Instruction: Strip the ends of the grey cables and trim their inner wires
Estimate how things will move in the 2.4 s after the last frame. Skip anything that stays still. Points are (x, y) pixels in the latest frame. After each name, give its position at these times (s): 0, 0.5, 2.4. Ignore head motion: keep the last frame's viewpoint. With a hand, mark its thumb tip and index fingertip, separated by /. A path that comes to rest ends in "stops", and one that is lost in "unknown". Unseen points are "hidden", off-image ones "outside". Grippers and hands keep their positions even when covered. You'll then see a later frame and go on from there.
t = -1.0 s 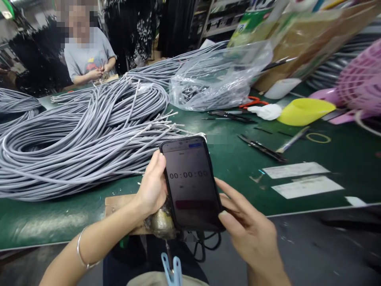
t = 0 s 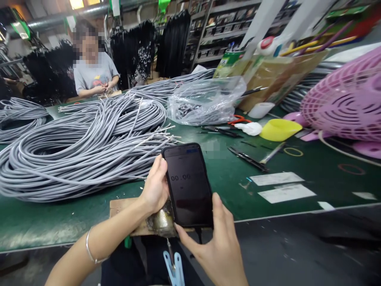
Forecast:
black smartphone: (188, 185) (194, 184) (290, 170)
left hand: (165, 158)/(172, 154) (180, 161)/(185, 156) (100, 186)/(101, 181)
right hand: (178, 218)/(218, 192) (186, 218)/(235, 196) unknown

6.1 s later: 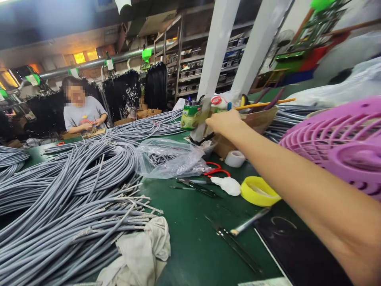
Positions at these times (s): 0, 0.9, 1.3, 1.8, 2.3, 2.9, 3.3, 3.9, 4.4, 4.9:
red-handled scissors: (213, 170) (205, 170) hidden hidden hidden (195, 276) stops
grey cable: hidden hidden hidden hidden hidden hidden hidden outside (74, 270) (80, 273)
thin dark metal pick: hidden hidden hidden hidden hidden hidden (105, 262) (108, 231) (121, 235) (106, 259)
right hand: (200, 126)/(201, 120) (202, 166)/(200, 160) unknown

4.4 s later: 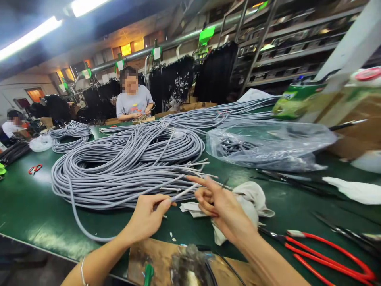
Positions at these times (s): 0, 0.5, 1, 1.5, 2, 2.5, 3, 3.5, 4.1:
grey cable: (164, 203) (174, 205) (175, 204) (178, 204) (167, 198) (170, 202) (172, 203) (172, 204) (170, 207)
thin dark metal pick: (224, 184) (211, 196) (218, 194) (209, 199) (194, 217) (195, 217) (194, 217) (196, 217) (191, 226)
left hand: (169, 198)/(175, 208) (172, 205)/(182, 217) (174, 206)/(181, 209) (175, 206)/(184, 202) (168, 199)/(172, 197) (170, 201)/(173, 198) (170, 203)/(175, 200) (170, 205)/(173, 205) (169, 208)/(173, 211)
right hand: (200, 175)/(187, 183) (182, 193)/(184, 198) (190, 186)/(188, 194) (183, 189)/(183, 196) (177, 203)/(179, 219) (178, 204)/(181, 220) (175, 205)/(181, 224) (176, 203)/(183, 225) (177, 210)/(175, 220)

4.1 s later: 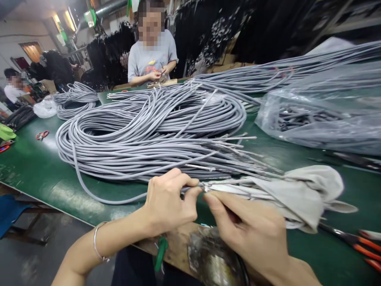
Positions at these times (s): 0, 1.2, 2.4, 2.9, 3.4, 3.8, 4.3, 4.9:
grey cable: (198, 186) (198, 180) (193, 173) (201, 179) (204, 181) (210, 183) (203, 186) (200, 174)
thin dark metal pick: (229, 213) (248, 206) (237, 204) (240, 204) (239, 206) (246, 206) (239, 219) (249, 200)
left hand: (195, 187)/(199, 190) (201, 180)/(205, 181) (193, 173)/(206, 180) (200, 181)/(210, 184) (202, 187)/(209, 175) (202, 193)/(206, 178) (193, 187)/(198, 183) (196, 177)/(203, 183)
right hand: (211, 192)/(203, 201) (222, 186)/(211, 196) (212, 186)/(207, 202) (215, 185)/(211, 203) (210, 187)/(210, 208) (216, 185)/(214, 207) (210, 199)/(211, 222) (228, 181)/(219, 190)

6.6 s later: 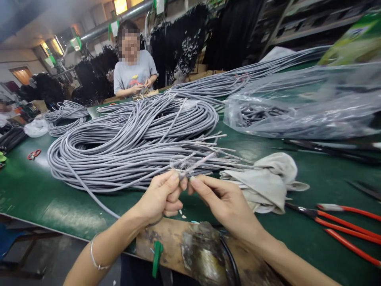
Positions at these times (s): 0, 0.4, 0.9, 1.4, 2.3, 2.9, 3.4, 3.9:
grey cable: (182, 176) (185, 179) (186, 174) (186, 180) (182, 171) (186, 179) (189, 181) (186, 179)
thin dark metal pick: (214, 192) (217, 205) (217, 194) (218, 194) (209, 185) (211, 173) (212, 188) hidden
left hand: (187, 173)/(180, 187) (188, 170)/(180, 186) (186, 175)/(180, 187) (188, 181)/(184, 194) (188, 174)/(183, 183) (196, 181)/(191, 187) (197, 181)/(189, 192) (194, 183)/(186, 188)
right hand: (187, 177)/(192, 197) (192, 195)/(194, 213) (191, 180)/(194, 199) (193, 181)/(197, 204) (183, 182)/(195, 176) (195, 166)/(196, 178) (201, 175)/(197, 185) unknown

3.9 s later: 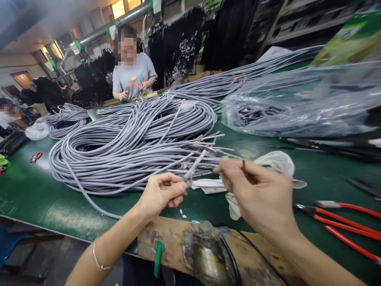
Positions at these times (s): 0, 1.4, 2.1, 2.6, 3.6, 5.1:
grey cable: (185, 179) (173, 179) (183, 180) (176, 188) (184, 192) (187, 205)
thin dark metal pick: hidden (188, 216) (212, 169) (198, 193) hidden hidden
left hand: (193, 182)/(186, 187) (171, 178)/(177, 178) (179, 177)/(184, 180) (168, 173)/(167, 183) (177, 168)/(184, 178) (176, 181)/(179, 166)

